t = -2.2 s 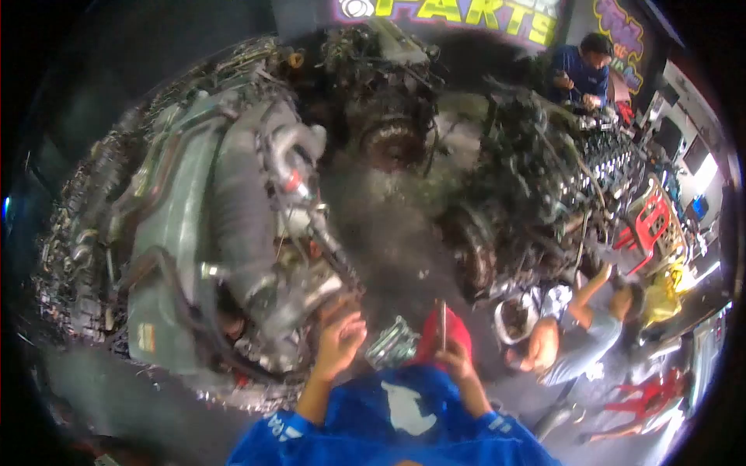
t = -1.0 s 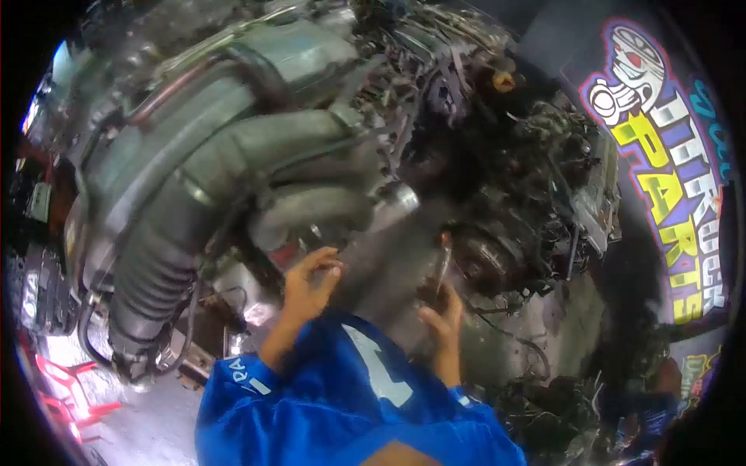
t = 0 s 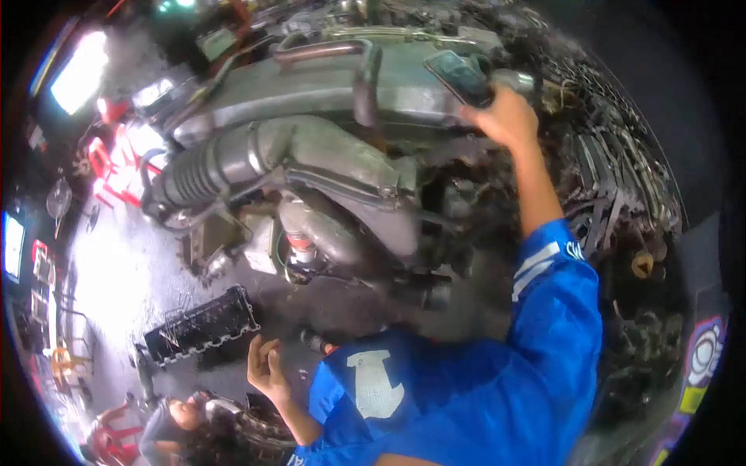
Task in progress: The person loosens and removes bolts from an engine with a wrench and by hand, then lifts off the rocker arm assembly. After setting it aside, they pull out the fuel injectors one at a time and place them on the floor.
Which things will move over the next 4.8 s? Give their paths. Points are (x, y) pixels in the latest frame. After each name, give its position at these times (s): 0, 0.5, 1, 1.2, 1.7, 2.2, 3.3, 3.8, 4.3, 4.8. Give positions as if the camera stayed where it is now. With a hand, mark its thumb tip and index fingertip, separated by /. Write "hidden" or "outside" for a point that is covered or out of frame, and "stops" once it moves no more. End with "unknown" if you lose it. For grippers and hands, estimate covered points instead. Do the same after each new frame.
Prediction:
left hand: (273, 346)/(257, 331) (259, 368)/(238, 354) (206, 407)/(191, 393) (181, 429)/(167, 421) (181, 461)/(177, 459) (163, 465)/outside outside outside outside unknown
right hand: (465, 109)/(490, 93) (450, 76)/(474, 70) (325, 111)/(401, 53) (205, 245)/(216, 211) (164, 361)/(156, 350) (115, 400)/(111, 400) outside outside outside outside

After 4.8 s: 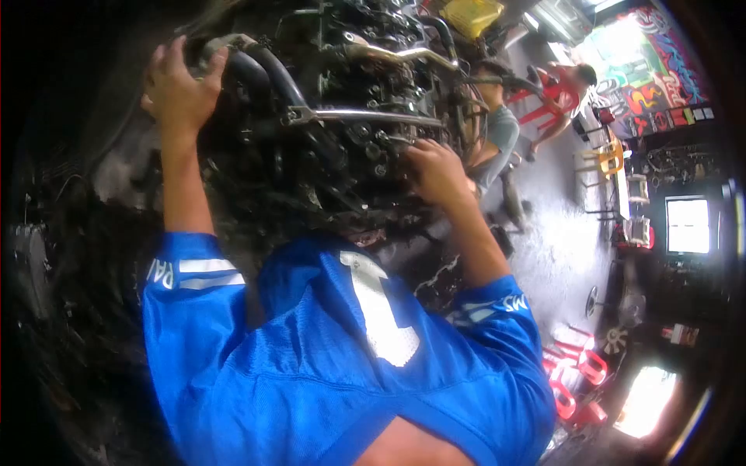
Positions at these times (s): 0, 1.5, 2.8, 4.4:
left hand: (221, 46)/(178, 32) (233, 48)/(201, 39) (236, 52)/(206, 44) unknown
right hand: (397, 171)/(407, 150) (397, 170)/(412, 156) (404, 167)/(419, 164) (403, 159)/(422, 145)

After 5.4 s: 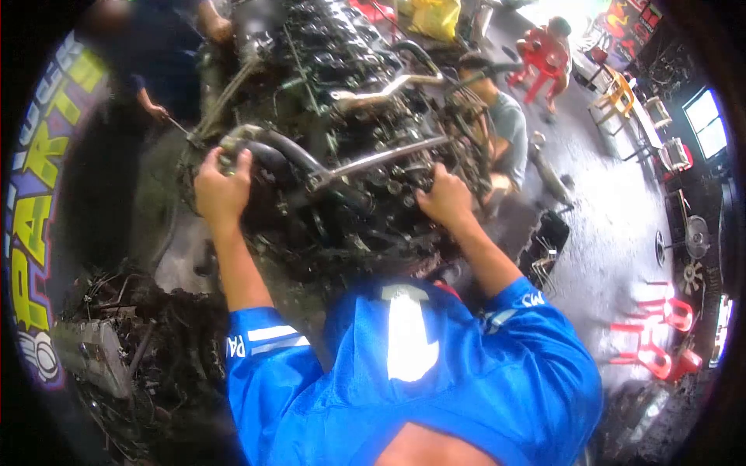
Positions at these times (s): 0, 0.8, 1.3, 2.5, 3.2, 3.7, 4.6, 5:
long chrome socket wrench: (379, 157) (379, 157) (379, 157) (379, 157) (379, 157) (361, 162) (580, 277) (485, 327)
left hand: (246, 147)/(220, 145) (244, 146)/(215, 144) (243, 148)/(214, 144) (245, 147)/(217, 144) (247, 147)/(218, 146) (246, 148)/(217, 147) (250, 151)/(223, 151) (208, 159)/(198, 150)
right hand: (422, 188)/(439, 173) (423, 176)/(423, 179) (424, 178)/(425, 179) (431, 192)/(422, 169) (420, 190)/(425, 169) (389, 161)/(380, 149) (575, 310)/(576, 305) (477, 337)/(478, 341)

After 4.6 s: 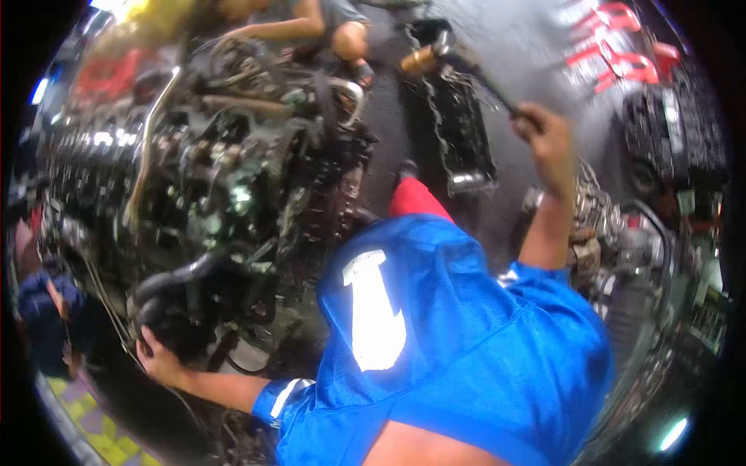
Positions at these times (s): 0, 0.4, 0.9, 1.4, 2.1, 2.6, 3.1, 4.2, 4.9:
long chrome socket wrench: (480, 77) (455, 175) (419, 177) (430, 180) hidden hidden hidden hidden hidden
long dark engine bolt: hidden hidden hidden hidden hidden hidden (230, 181) (243, 255) (245, 276)
left hand: (142, 322)/(138, 335) (142, 345)/(135, 346) (128, 351)/(118, 356) (124, 357)/(115, 362) (141, 334)/(140, 351) (146, 337)/(140, 349) (148, 339)/(140, 351) (248, 249)/(245, 239) (249, 267)/(243, 259)
right hand: (510, 119)/(507, 111) (456, 192)/(461, 192) (424, 196)/(427, 193) (443, 216)/(447, 216) (370, 126)/(366, 112) (241, 206)/(239, 177) (235, 194)/(223, 176) (163, 178)/(160, 156) (159, 172)/(144, 161)

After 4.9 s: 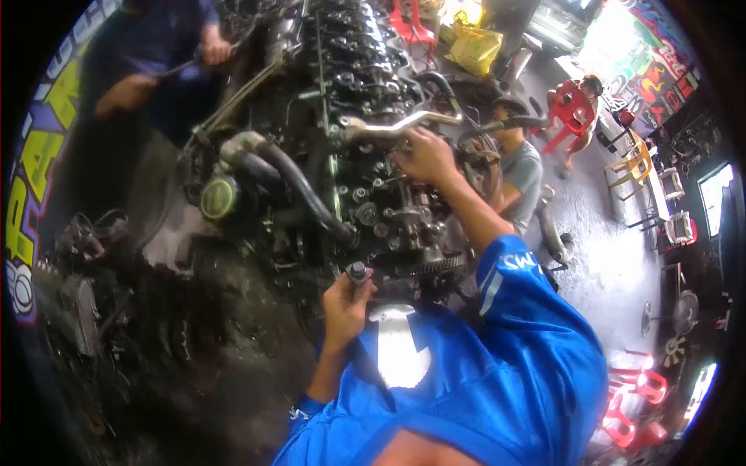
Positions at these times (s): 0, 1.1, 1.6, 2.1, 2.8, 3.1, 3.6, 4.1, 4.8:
long dark engine bolt: (404, 146) (399, 145) (410, 130) (409, 210) (389, 261) (375, 269) (364, 278) (351, 285) (349, 289)
long dark engine bolt: hidden hidden hidden hidden hidden hidden hidden (381, 97) (380, 83)
left hand: (370, 278)/(371, 268) (376, 288)/(377, 276) (367, 293)/(368, 280) (354, 274)/(362, 262) (360, 278)/(391, 278) (344, 263)/(376, 257) (332, 270)/(366, 268) (326, 286)/(352, 276) (320, 283)/(348, 272)
right hand: (400, 153)/(404, 133) (395, 152)/(403, 145) (402, 141)/(402, 133) (409, 227)/(399, 208) (382, 276)/(386, 256) (373, 282)/(373, 254) (402, 167)/(405, 153) (375, 101)/(392, 91) (374, 90)/(385, 91)

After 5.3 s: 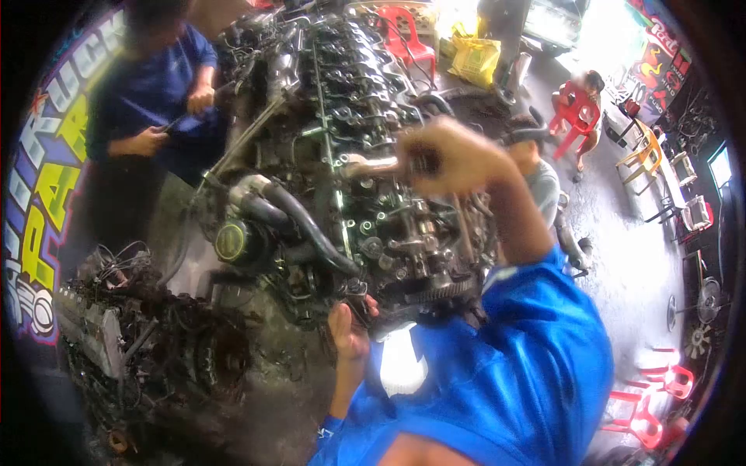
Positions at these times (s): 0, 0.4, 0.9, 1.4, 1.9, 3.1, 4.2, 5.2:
long dark engine bolt: (423, 161) (409, 307) (388, 313) (381, 303) (375, 295) (404, 292) (405, 293) (346, 269)
left hand: (338, 303)/(360, 291) (367, 294)/(385, 282) (385, 306)/(401, 291) (393, 305)/(399, 289) (397, 309)/(395, 293) (428, 318)/(426, 297) (417, 295)/(417, 275) (368, 269)/(361, 265)
right hand: (418, 180)/(411, 165) (416, 318)/(404, 299) (387, 329)/(386, 306) (385, 333)/(375, 310) (368, 306)/(357, 274) (402, 302)/(396, 282) (398, 298)/(397, 279) (366, 90)/(378, 86)

